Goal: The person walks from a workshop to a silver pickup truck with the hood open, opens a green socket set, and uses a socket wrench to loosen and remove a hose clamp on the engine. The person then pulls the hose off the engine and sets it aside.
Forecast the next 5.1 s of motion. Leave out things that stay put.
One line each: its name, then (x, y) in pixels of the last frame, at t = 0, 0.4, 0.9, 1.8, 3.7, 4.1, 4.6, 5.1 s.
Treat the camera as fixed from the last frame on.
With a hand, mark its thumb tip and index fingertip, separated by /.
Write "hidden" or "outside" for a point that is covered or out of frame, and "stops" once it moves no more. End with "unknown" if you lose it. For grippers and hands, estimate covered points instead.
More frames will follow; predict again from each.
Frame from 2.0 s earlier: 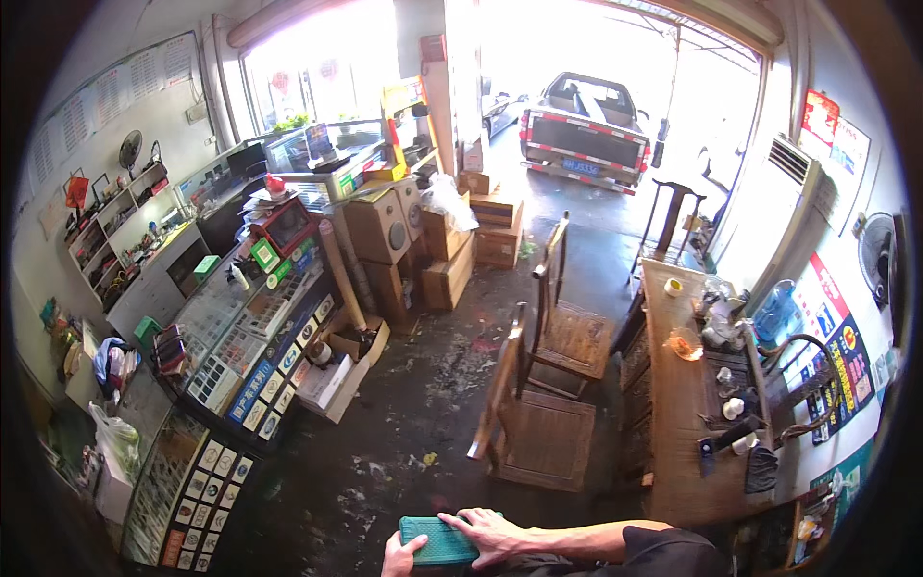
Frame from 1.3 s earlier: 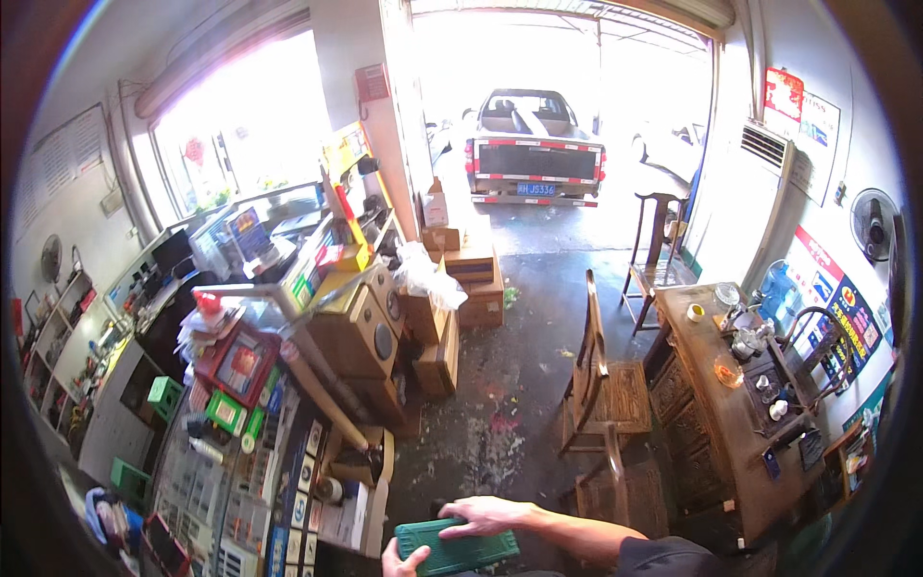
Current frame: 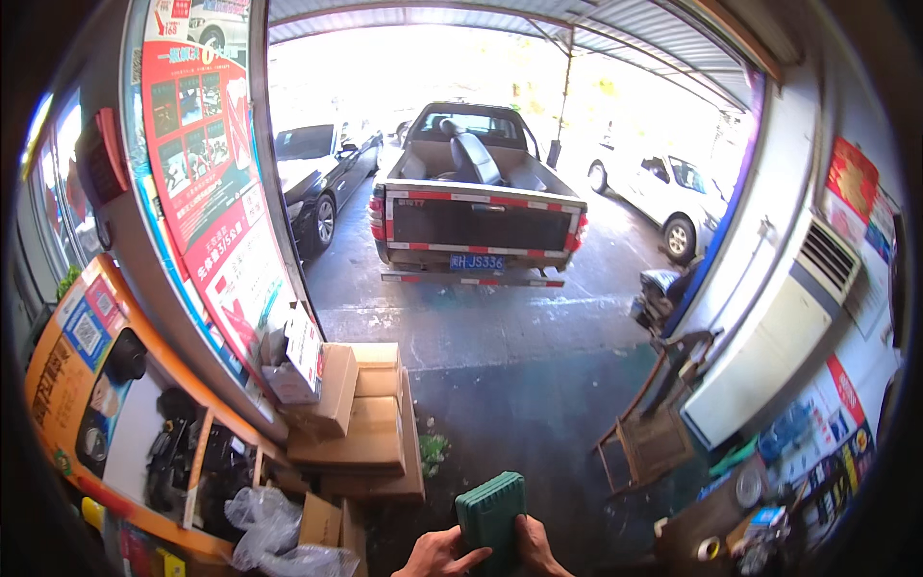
green socket set case: (492, 522) (512, 336) (441, 242) (327, 186) (367, 135) (380, 131) (383, 127) (389, 123)
left hand: (488, 549)/(487, 529) (509, 343)/(490, 350) (436, 239)/(432, 247) (331, 183)/(324, 188) (362, 134)/(362, 136) (376, 128)/(376, 131) (380, 125)/(379, 127) (387, 121)/(385, 122)
right hand: (518, 513)/(500, 518) (532, 334)/(510, 350) (450, 238)/(438, 254) (333, 184)/(328, 193) (370, 137)/(367, 141) (383, 132)/(380, 136) (386, 127)/(383, 132) (393, 123)/(390, 128)

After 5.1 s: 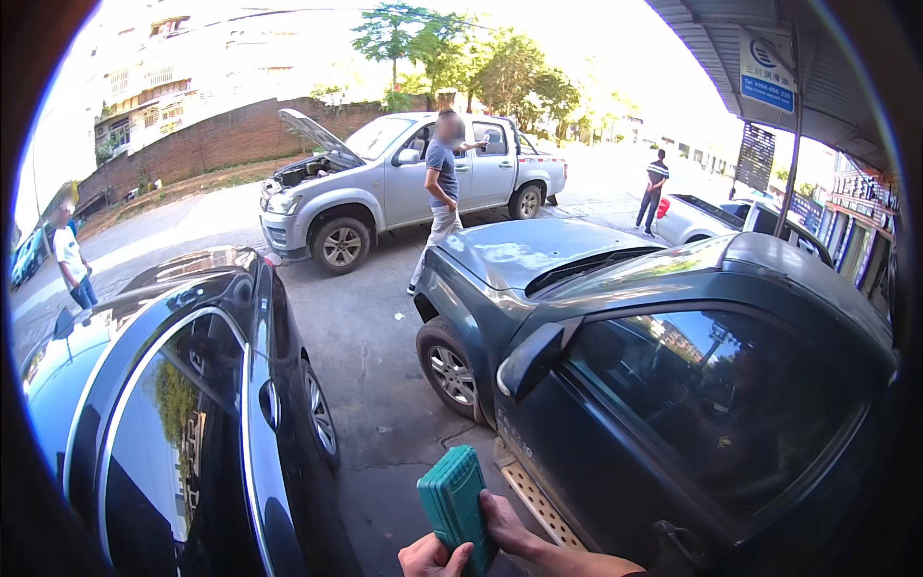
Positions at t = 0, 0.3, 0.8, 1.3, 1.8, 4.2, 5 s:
green socket set case: (456, 509) (383, 382) (351, 283) (379, 229) (401, 193) (571, 168) (584, 160)
left hand: (471, 544)/(447, 555) (375, 402)/(364, 401) (345, 291)/(340, 288) (369, 222)/(372, 229) (392, 185)/(398, 195) (568, 164)/(568, 166) (585, 158)/(581, 158)
right hand: (487, 491)/(456, 508) (404, 374)/(388, 386) (363, 277)/(355, 292) (390, 229)/(380, 239) (410, 192)/(402, 200) (575, 169)/(571, 173) (587, 161)/(584, 165)

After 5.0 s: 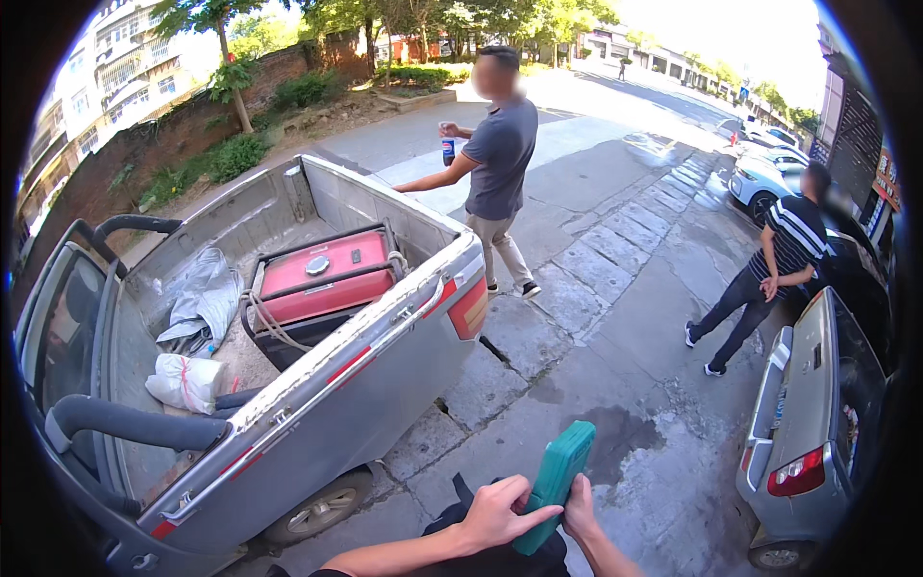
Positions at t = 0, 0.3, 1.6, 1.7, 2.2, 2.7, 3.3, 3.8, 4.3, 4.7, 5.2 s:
green socket set case: (555, 485) (557, 367) (532, 178) (524, 175) (488, 176) (483, 192) (464, 188) (445, 196) (430, 212) (432, 222) (423, 214)
left hand: (558, 519)/(518, 514) (568, 374)/(532, 385) (542, 168)/(532, 175) (531, 164)/(522, 172) (499, 165)/(488, 179) (485, 179)/(481, 193) (468, 180)/(459, 193) (436, 205)/(440, 199) (429, 210)/(432, 203) (438, 213)/(441, 200) (426, 205)/(429, 196)
right hand: (585, 491)/(550, 484) (578, 352)/(552, 367) (536, 178)/(529, 191) (526, 174)/(520, 187) (484, 173)/(485, 188) (479, 190)/(478, 202) (463, 179)/(461, 189) (403, 177)/(403, 185) (400, 209)/(398, 206) (406, 208)/(401, 207) (409, 206)/(404, 206)

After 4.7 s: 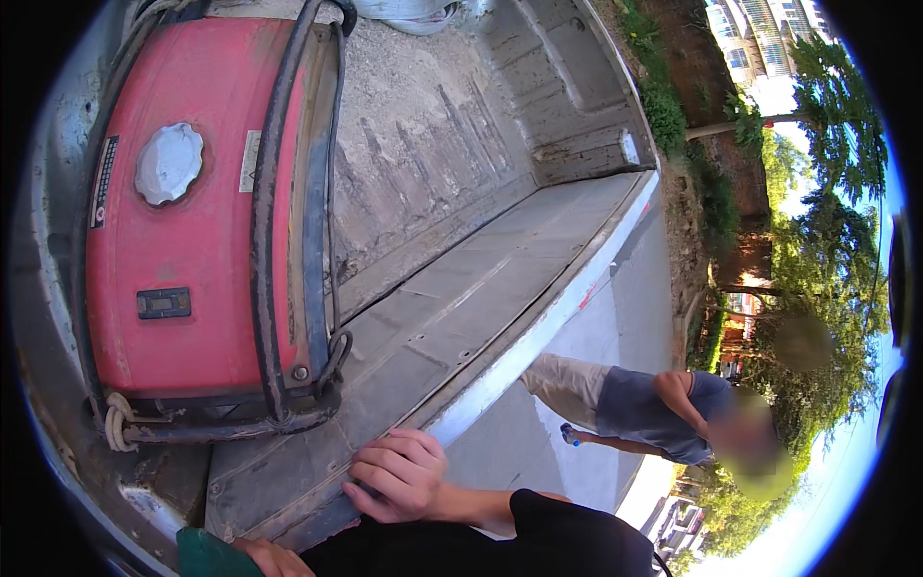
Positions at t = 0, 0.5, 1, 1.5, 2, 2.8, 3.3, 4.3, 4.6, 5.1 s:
green socket set case: (213, 557) (212, 565) outside outside outside outside outside outside outside outside
right hand: (348, 476)/(355, 466) (349, 490)/(352, 478) (385, 485)/(379, 479) (374, 465)/(367, 457) (575, 316)/(566, 313) (553, 291)/(545, 290) (515, 301)/(507, 296) (491, 294)/(475, 296) (490, 295)/(479, 300) (480, 300)/(471, 304)

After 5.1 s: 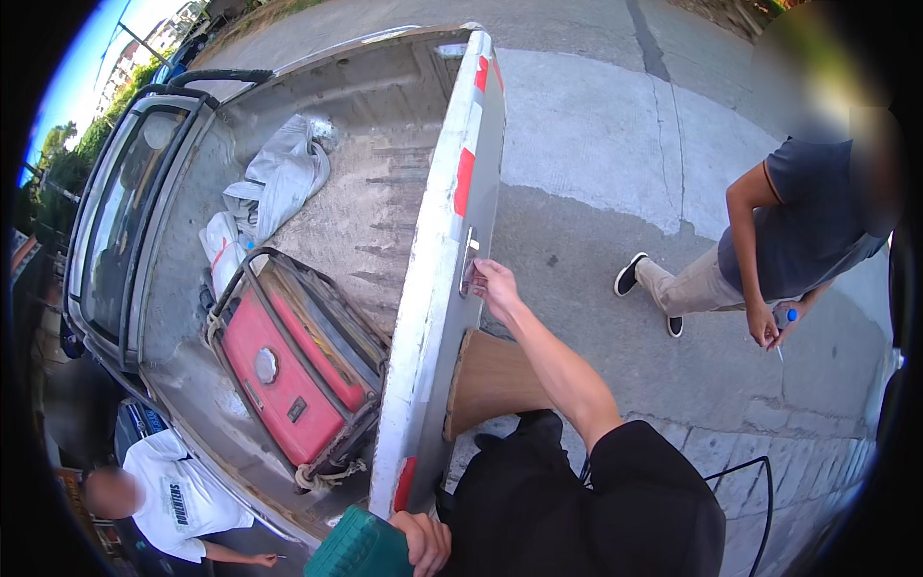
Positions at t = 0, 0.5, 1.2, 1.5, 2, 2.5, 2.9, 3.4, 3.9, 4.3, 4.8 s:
green socket set case: (358, 548) (367, 562) outside outside outside outside outside outside (209, 568) (175, 520) (143, 459)
left hand: (391, 558)/(410, 568) (395, 564)/(420, 572) outside outside outside outside outside outside (209, 572)/(215, 572) (176, 527)/(182, 529) (139, 463)/(141, 466)
right hand: (477, 259)/(474, 268) (481, 260)/(475, 267) (482, 212)/(471, 221) (518, 205)/(508, 218) (504, 450)/(511, 446) outside outside outside (200, 567)/(204, 563) (171, 522)/(176, 518) (142, 456)/(147, 453)

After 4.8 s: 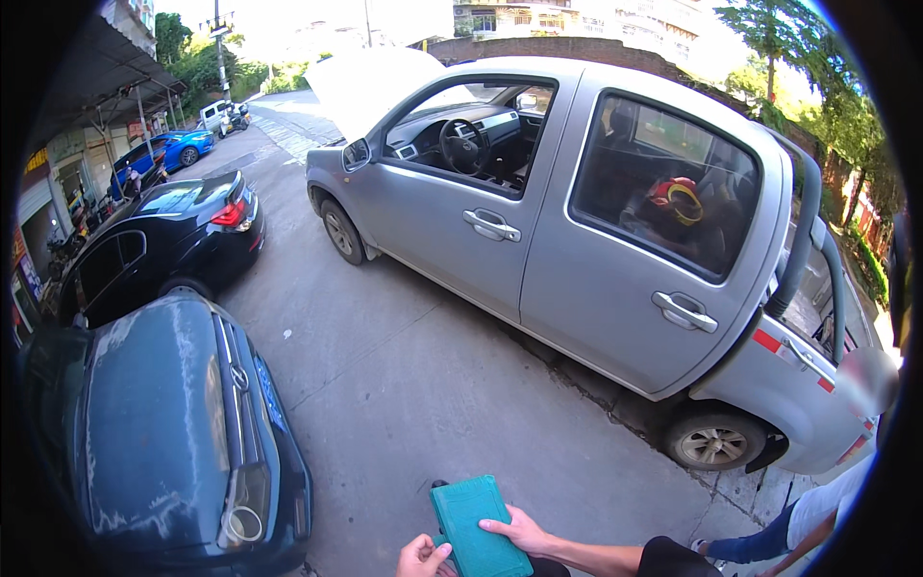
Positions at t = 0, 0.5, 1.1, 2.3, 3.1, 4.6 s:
green socket set case: (480, 529) (334, 351) (280, 224) (265, 148) (306, 128) (370, 123)
left hand: (447, 543)/(441, 552) (306, 367)/(322, 369) (268, 233)/(286, 233) (262, 154)/(271, 151) (301, 131)/(306, 131) (373, 120)/(370, 124)
right hand: (480, 521)/(473, 511) (330, 318)/(324, 334) (277, 214)/(289, 207) (265, 143)/(269, 141) (310, 122)/(311, 126) (371, 122)/(373, 124)

